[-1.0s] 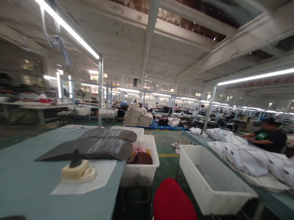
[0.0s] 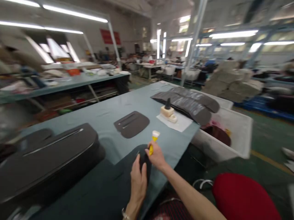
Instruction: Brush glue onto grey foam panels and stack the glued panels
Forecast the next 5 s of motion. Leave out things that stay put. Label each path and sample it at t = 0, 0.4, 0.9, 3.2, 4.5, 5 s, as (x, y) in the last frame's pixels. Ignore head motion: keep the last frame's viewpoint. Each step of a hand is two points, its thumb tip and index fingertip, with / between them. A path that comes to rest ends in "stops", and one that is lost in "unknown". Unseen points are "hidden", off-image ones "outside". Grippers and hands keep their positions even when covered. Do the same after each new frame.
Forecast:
yellow-handled glue brush: hidden (166, 131) (160, 125) (121, 115) outside (51, 127)
dark green fabric sheet: hidden (156, 153) (154, 144) (128, 130) stops

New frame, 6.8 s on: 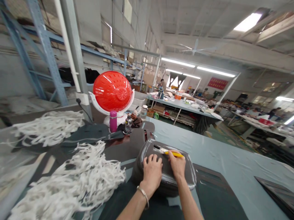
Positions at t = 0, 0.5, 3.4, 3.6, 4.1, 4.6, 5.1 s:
yellow-handled glue brush: (171, 153) (161, 140) outside outside outside outside outside
grey slotted foam panel: (167, 163) (167, 163) outside outside outside (216, 215) (218, 216)
right hand: (171, 152)/(170, 153) (160, 138)/(159, 139) outside outside outside outside outside

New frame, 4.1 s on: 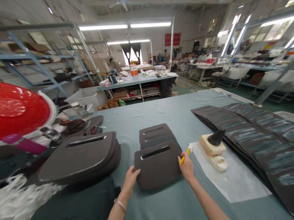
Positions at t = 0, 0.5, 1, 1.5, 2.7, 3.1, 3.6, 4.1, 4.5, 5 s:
yellow-handled glue brush: (185, 156) (183, 145) (184, 145) (183, 144) (182, 144) (182, 144) (182, 144) (181, 143) (183, 142) (170, 159)
grey slotted foam panel: (158, 165) (160, 153) (160, 153) stops
dark green fabric sheet: (78, 205) (78, 205) (78, 205) (78, 205) (78, 205) (78, 205) (78, 205) (78, 205) (78, 205) outside
left hand: (141, 169)/(140, 169) (144, 158)/(141, 156) (142, 158)/(141, 154) (142, 156)/(139, 154) (143, 156)/(140, 154) (142, 157)/(140, 155) (142, 157)/(140, 155) (142, 157)/(141, 153) (142, 157)/(143, 152) outside/(81, 217)
right hand: (179, 157)/(181, 157) (178, 148)/(179, 147) (179, 147)/(181, 146) (180, 148)/(180, 145) (180, 149)/(179, 146) (180, 149)/(179, 146) (180, 149)/(179, 146) (180, 148)/(178, 146) (178, 146)/(179, 145) (162, 165)/(166, 163)

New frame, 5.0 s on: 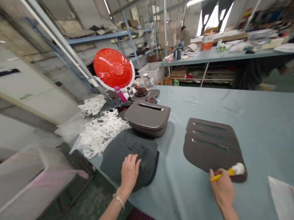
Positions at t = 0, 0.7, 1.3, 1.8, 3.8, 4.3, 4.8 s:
yellow-handled glue brush: (227, 173) (162, 161) (162, 155) (196, 163) outside hidden hidden
dark green fabric sheet: (130, 156) (130, 161) (137, 161) (165, 158) (209, 167) stops
left hand: (141, 159)/(139, 154) (125, 150)/(116, 146) (119, 144)/(118, 142) (147, 142)/(144, 136) unknown
right hand: (210, 170)/(216, 172) (153, 163)/(158, 162) (156, 158)/(157, 156) (193, 169)/(190, 162) outside unknown

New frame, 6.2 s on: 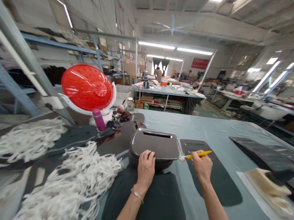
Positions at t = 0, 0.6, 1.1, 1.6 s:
yellow-handled glue brush: (196, 155) (138, 143) (165, 160) (154, 133)
left hand: (154, 158)/(156, 153) (155, 166)/(157, 157) (134, 153)/(138, 147) (151, 148)/(152, 145)
right hand: (195, 151)/(193, 154) (138, 139)/(138, 141) (165, 159)/(164, 160) (154, 131)/(154, 133)

